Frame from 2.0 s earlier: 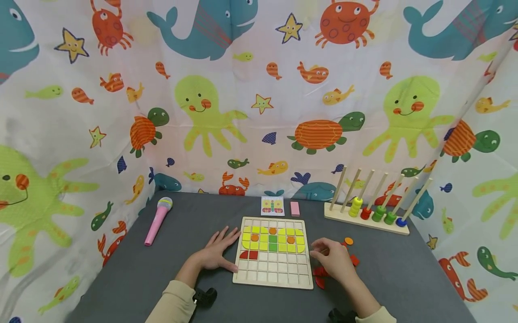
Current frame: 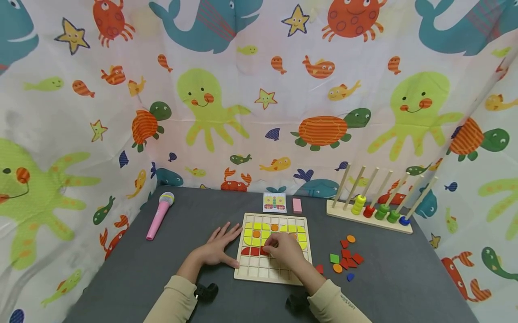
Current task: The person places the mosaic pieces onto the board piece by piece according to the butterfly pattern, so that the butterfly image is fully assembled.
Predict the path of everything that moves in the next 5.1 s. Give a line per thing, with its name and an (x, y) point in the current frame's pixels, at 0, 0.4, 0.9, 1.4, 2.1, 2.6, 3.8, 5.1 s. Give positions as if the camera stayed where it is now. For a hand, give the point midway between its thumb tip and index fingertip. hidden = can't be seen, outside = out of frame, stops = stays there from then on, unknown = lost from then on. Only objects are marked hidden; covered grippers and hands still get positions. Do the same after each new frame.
green square tile: (334, 258) (334, 258) (334, 258) (333, 258) (332, 257) (324, 253) (275, 253) (274, 253)
right hand: (265, 247) (266, 248) (289, 242) (319, 246) (326, 255) (322, 247) (275, 250) (331, 246)

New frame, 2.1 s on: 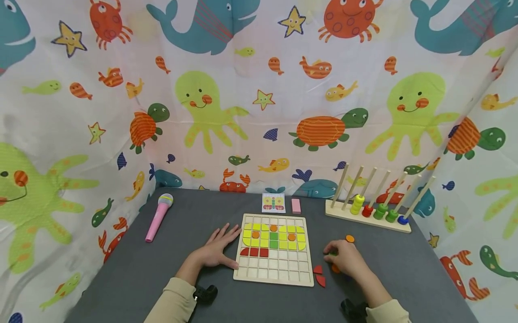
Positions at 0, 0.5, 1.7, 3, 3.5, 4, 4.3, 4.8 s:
green square tile: (331, 257) (323, 253) (274, 253) stops
red square tile: (357, 258) (357, 258) (357, 258) hidden (355, 257) (355, 251) (341, 239) (307, 243)
right hand: (325, 255) (321, 247) (274, 251) (330, 246) (356, 253) (356, 251) (342, 239) (310, 239)

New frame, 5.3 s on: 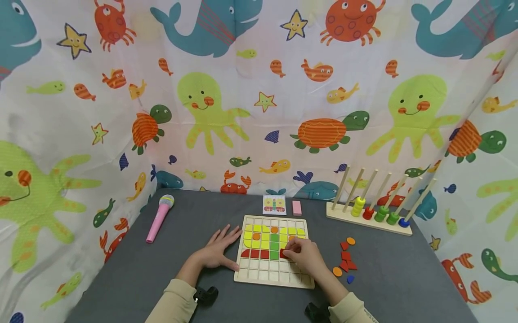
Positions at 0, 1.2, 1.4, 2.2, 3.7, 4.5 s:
red quarter-circle tile: (345, 246) hidden hidden (345, 245) (296, 249) (331, 251)
right hand: (286, 250) (299, 246) (322, 238) (345, 242) (296, 248) (344, 254)

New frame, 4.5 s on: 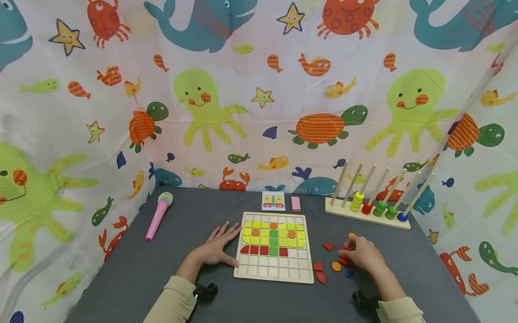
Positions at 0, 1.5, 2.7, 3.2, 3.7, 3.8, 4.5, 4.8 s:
red quarter-circle tile: (329, 247) (329, 247) (304, 252) stops
red square tile: (343, 251) (293, 252) stops
right hand: (343, 250) (293, 246) (305, 248) (303, 248) (306, 247) (306, 245) (309, 253) (308, 250)

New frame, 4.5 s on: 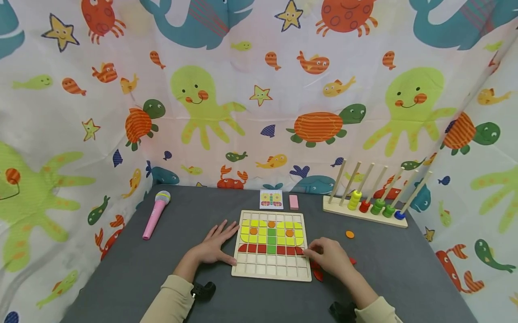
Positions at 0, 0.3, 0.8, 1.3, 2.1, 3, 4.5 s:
red quarter-circle tile: (316, 266) (316, 266) (316, 266) (317, 264) (302, 255) (301, 261) (301, 261)
orange round tile: (350, 234) (350, 234) (350, 234) (350, 234) (350, 234) (350, 234) (337, 241)
right hand: (307, 252) (306, 249) (313, 256) (316, 262) (303, 251) (320, 239) (338, 241)

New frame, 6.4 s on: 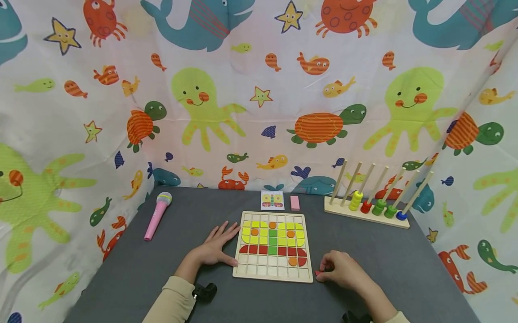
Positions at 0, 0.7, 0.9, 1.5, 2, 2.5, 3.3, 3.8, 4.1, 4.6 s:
red quarter-circle tile: (320, 275) (300, 254) (286, 259) stops
small blue tile: (349, 272) (349, 272) (349, 272) (349, 272) (349, 272) (349, 272) (349, 272) (345, 261) (326, 246) (294, 255)
right hand: (321, 273) (300, 255) (287, 254) (288, 253) (315, 246) (341, 253) (347, 268) (344, 260) (325, 243) (294, 253)

